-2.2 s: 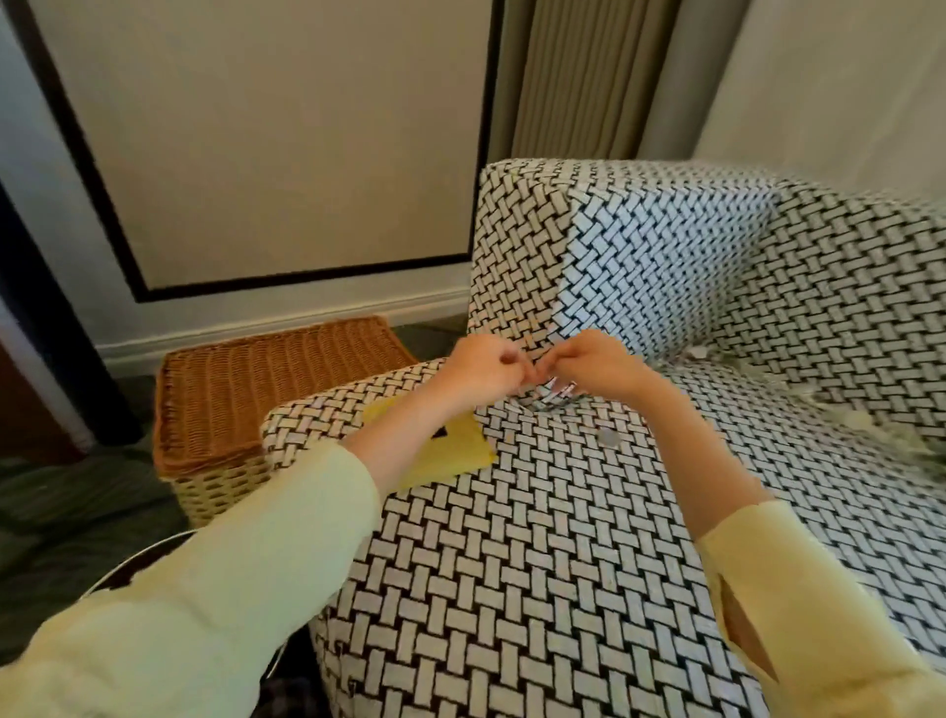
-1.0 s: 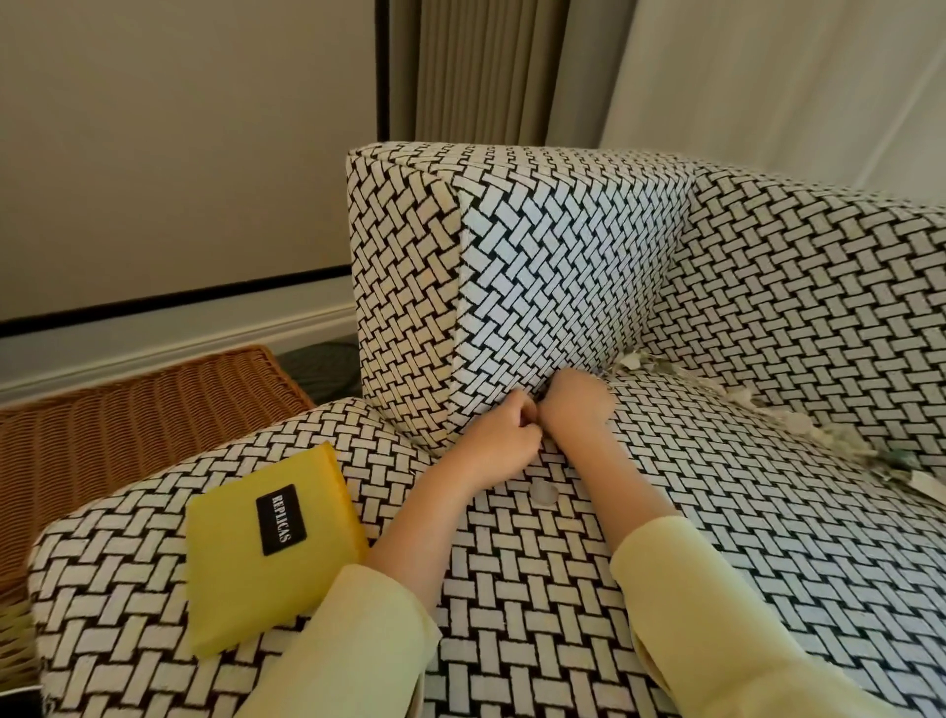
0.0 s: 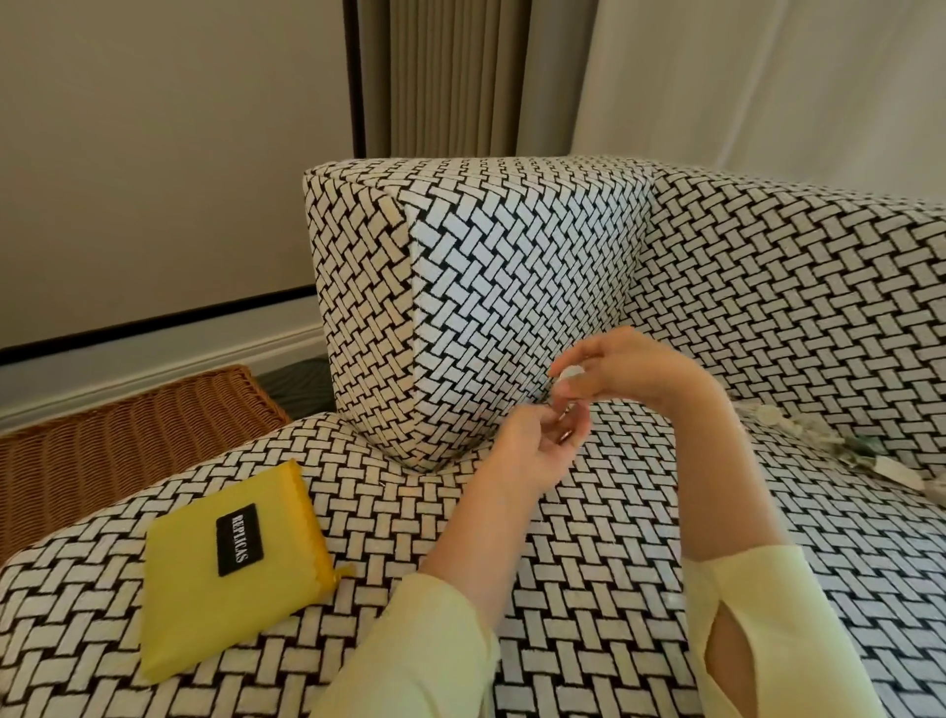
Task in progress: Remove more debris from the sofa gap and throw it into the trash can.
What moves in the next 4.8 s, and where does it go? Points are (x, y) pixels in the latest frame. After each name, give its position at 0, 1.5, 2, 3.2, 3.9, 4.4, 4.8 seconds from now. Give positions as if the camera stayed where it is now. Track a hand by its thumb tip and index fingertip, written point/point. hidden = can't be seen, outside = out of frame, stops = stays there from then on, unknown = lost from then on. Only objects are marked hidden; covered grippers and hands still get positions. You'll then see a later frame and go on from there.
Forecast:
handful of silver coins: (559, 426) (497, 434) (497, 434) (504, 425) (515, 418) stops
left hand: (568, 411)/(575, 394) (500, 424)/(504, 402) (498, 421)/(507, 402) (517, 406)/(529, 388) (522, 388)/(544, 381) (517, 394)/(535, 386) (517, 400)/(534, 386)
right hand: (550, 394)/(545, 376) (549, 388)/(553, 380) (541, 384)/(554, 371) (557, 374)/(567, 368) (520, 392)/(507, 375) (530, 389)/(576, 372) (556, 374)/(589, 359)

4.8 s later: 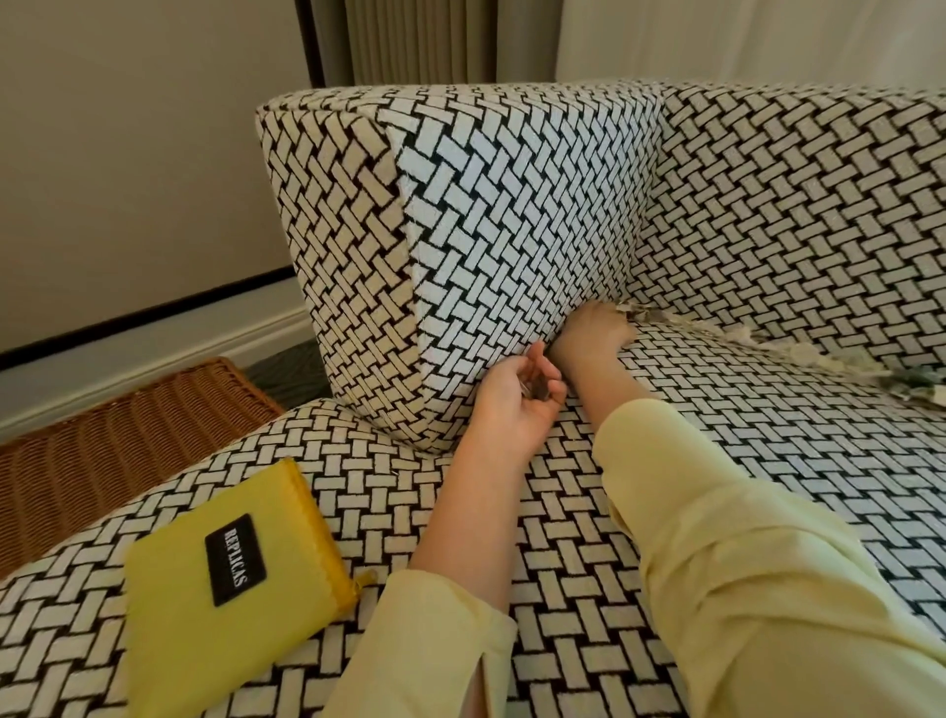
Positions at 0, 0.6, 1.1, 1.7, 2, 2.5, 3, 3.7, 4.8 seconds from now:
handful of silver coins: (532, 386) (540, 380) (542, 381) (542, 382) (542, 384) (552, 382) (547, 382) (539, 390) hidden
crumpled printed plastic wrapper with scraps: hidden hidden (640, 308) (672, 325) (667, 341) (636, 367) stops
left hand: (533, 364)/(553, 346) (540, 360)/(555, 344) (542, 355)/(560, 342) (545, 356)/(564, 340) (543, 356)/(562, 342) (550, 354)/(569, 342) (546, 361)/(567, 343) (540, 369)/(558, 350) (441, 321)/(504, 336)
right hand: (568, 333)/(601, 313) (601, 315)/(599, 305) (613, 308)/(608, 312) (641, 306)/(630, 320) (669, 289)/(646, 329) (602, 316)/(604, 321) (609, 319)/(609, 319) (617, 301)/(610, 301) (460, 403)/(421, 388)

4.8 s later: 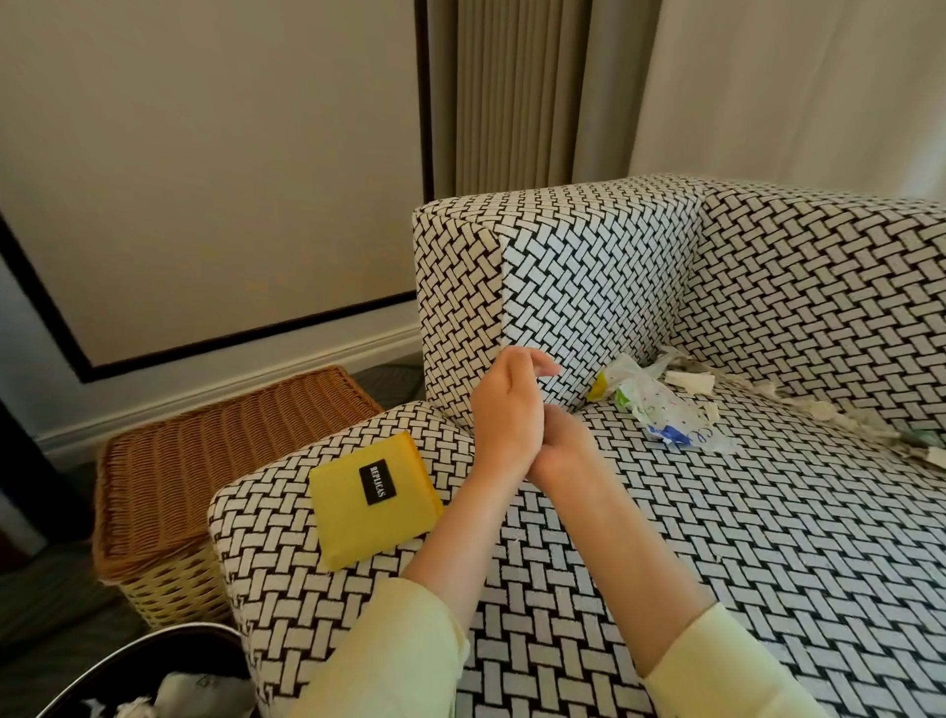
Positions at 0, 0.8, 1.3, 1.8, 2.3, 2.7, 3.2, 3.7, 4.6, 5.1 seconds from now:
yellow zip pouch: (372, 500) (424, 480) (472, 449) (481, 458) (449, 511) stops
handful of silver coins: hidden (484, 430) (496, 403) hidden hidden hidden hidden hidden hidden hidden
crumpled printed plastic wrapper with scraps: (653, 404) (653, 404) (653, 404) (653, 404) (653, 404) (667, 385) (677, 380) (666, 367) (658, 360) (682, 365)
folded white paper scrap: (690, 382) (690, 382) (690, 382) (690, 382) (690, 382) (690, 382) (690, 382) (677, 378) (656, 371) (670, 375)
left hand: (518, 350)/(558, 364) (441, 415)/(459, 408) (477, 385)/(492, 363) (488, 371)/(496, 370) (578, 358)/(617, 351) (629, 364)/(633, 361) (717, 371)/(678, 324) (680, 382)/(656, 361) (651, 361)/(673, 344) (685, 357)/(698, 348)
right hand: (523, 409)/(498, 395) (467, 419)/(453, 404) (488, 376)/(478, 373) (489, 388)/(472, 396) (598, 402)/(575, 392) (710, 427)/(707, 406) (647, 418)/(711, 375) (651, 397)/(690, 342) (645, 379)/(656, 376) (669, 379)/(675, 384)

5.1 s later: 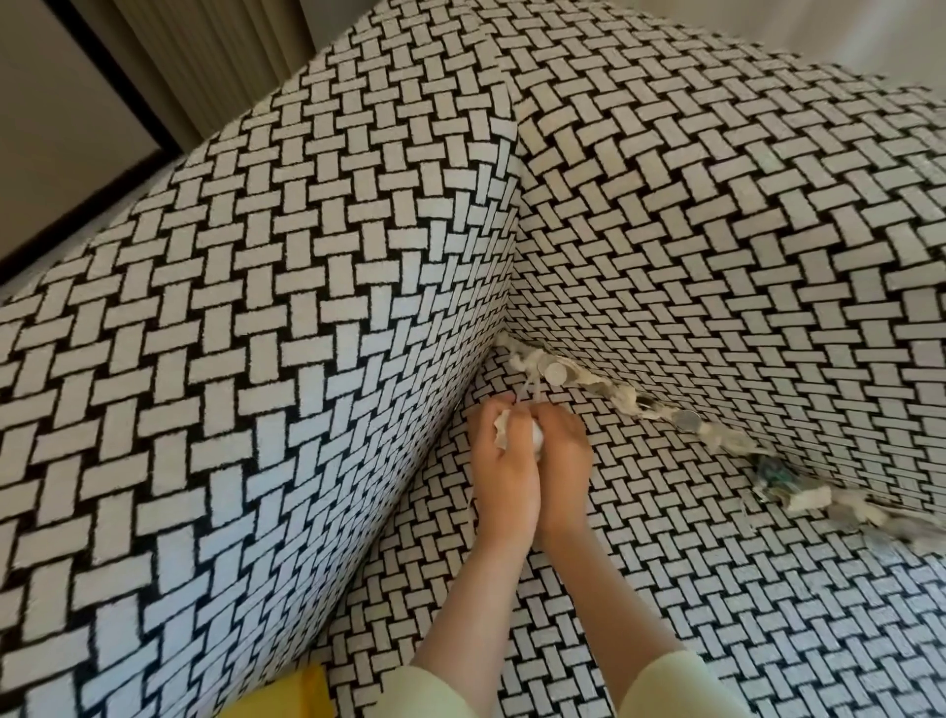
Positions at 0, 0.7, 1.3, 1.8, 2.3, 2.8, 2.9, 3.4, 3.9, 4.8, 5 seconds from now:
crumpled printed plastic wrapper with scraps: (517, 429) (496, 485) (539, 518) (483, 450) (460, 478) (480, 544) (497, 549) (456, 552) (441, 546) (472, 560) (424, 598)
folded white paper scrap: (506, 426) (477, 471) (466, 465) (456, 459) (436, 470) (474, 539) (494, 544) (447, 546) (391, 506) (476, 559) (396, 553)
twisted white tissue strip: (532, 360) (543, 396) (526, 427) (500, 436) (481, 491) (506, 552) (503, 551) (488, 546) (473, 541) (450, 608) (445, 623)
brown paper scrap: hidden (525, 547) (525, 547) (525, 547) (525, 547) (525, 547) (525, 547) (487, 586) hidden hidden hidden
left hand: (521, 413)/(535, 414) (465, 429)/(472, 441) (590, 566)/(541, 487) (503, 432)/(491, 409) (479, 455)/(473, 438) (532, 556)/(503, 529) (557, 585)/(512, 526) (475, 535)/(481, 535) (460, 488)/(446, 487) (495, 558)/(481, 523) (448, 540)/(434, 531)
right hand: (507, 426)/(516, 425) (570, 439)/(563, 421) (535, 440)/(530, 420) (510, 467)/(501, 457) (496, 408)/(491, 372) (521, 441)/(511, 443) (534, 463)/(527, 470) (487, 538)/(482, 531) (511, 466)/(502, 455) (497, 445)/(494, 437) (487, 551)/(480, 530)

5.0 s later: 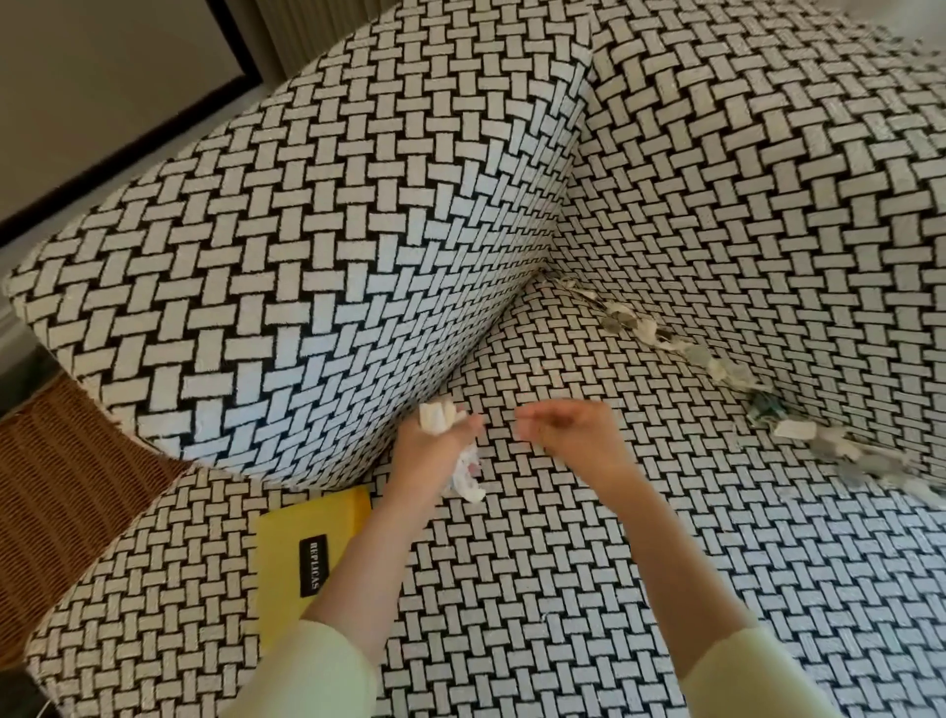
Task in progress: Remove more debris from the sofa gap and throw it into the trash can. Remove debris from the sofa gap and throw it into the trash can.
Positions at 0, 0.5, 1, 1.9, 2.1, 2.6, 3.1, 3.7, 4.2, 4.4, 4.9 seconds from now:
crumpled printed plastic wrapper with scraps: (455, 452) (424, 513) outside outside outside outside outside outside hidden hidden hidden
folded white paper scrap: (436, 417) (389, 460) outside outside outside hidden hidden hidden hidden hidden hidden
twisted white tissue strip: (467, 483) (447, 527) hidden hidden hidden hidden hidden hidden hidden hidden hidden
left hand: (480, 411)/(468, 406) (442, 445)/(451, 433) (62, 657)/(78, 656) outside outside outside outside (421, 455)/(423, 433) (487, 375)/(441, 378) (500, 346)/(467, 351) (486, 346)/(472, 348)
right hand: (511, 424)/(507, 409) (430, 488)/(422, 481) (86, 674)/(40, 706) outside outside outside outside (445, 397)/(422, 395) (457, 345)/(504, 266) (465, 334)/(513, 266) (495, 300)/(513, 285)

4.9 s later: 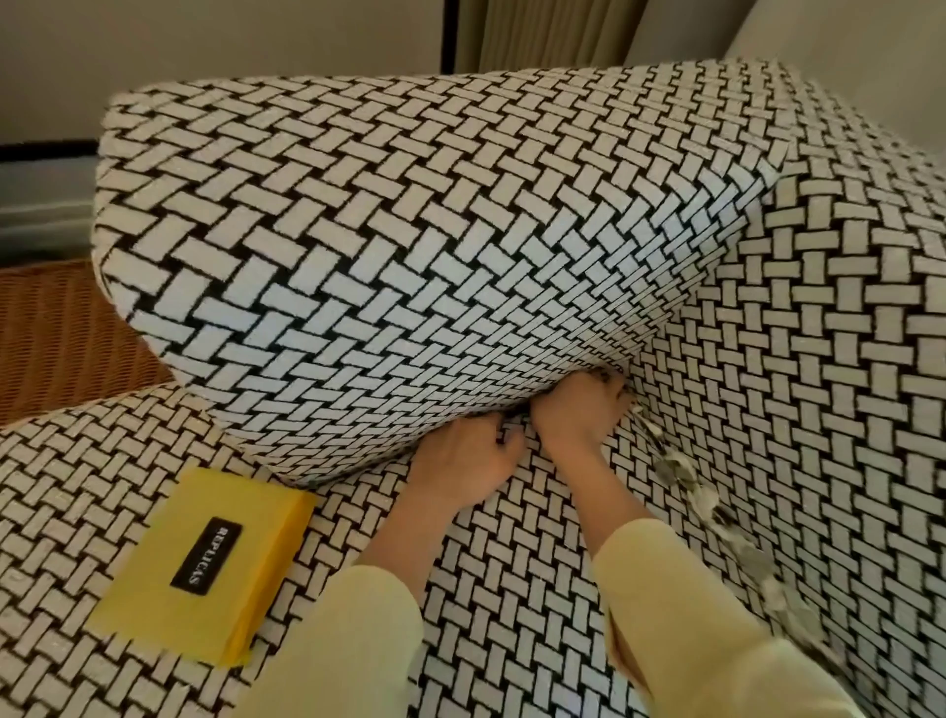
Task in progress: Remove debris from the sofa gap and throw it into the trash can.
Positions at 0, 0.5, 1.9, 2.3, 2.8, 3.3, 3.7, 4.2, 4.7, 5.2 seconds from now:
few silver coins: hidden hidden hidden hidden (658, 484) (603, 491) (595, 498) (575, 474) (592, 513) (619, 583)
left hand: (519, 421)/(504, 417) (536, 422)/(553, 383) (682, 456)/(639, 379) (691, 479)/(676, 443) (668, 490)/(689, 450) (605, 502)/(644, 429) (605, 520)/(636, 427) (532, 498)/(587, 391) (564, 470)/(574, 428) (582, 484)/(570, 469)
right hand: (551, 383)/(576, 380) (605, 404)/(594, 393) (678, 488)/(710, 494) (715, 532)/(733, 528) (728, 523)/(739, 519) (648, 466)/(635, 464) (617, 497)/(648, 458) (553, 496)/(602, 497) (612, 523)/(598, 487) (649, 534)/(650, 539)

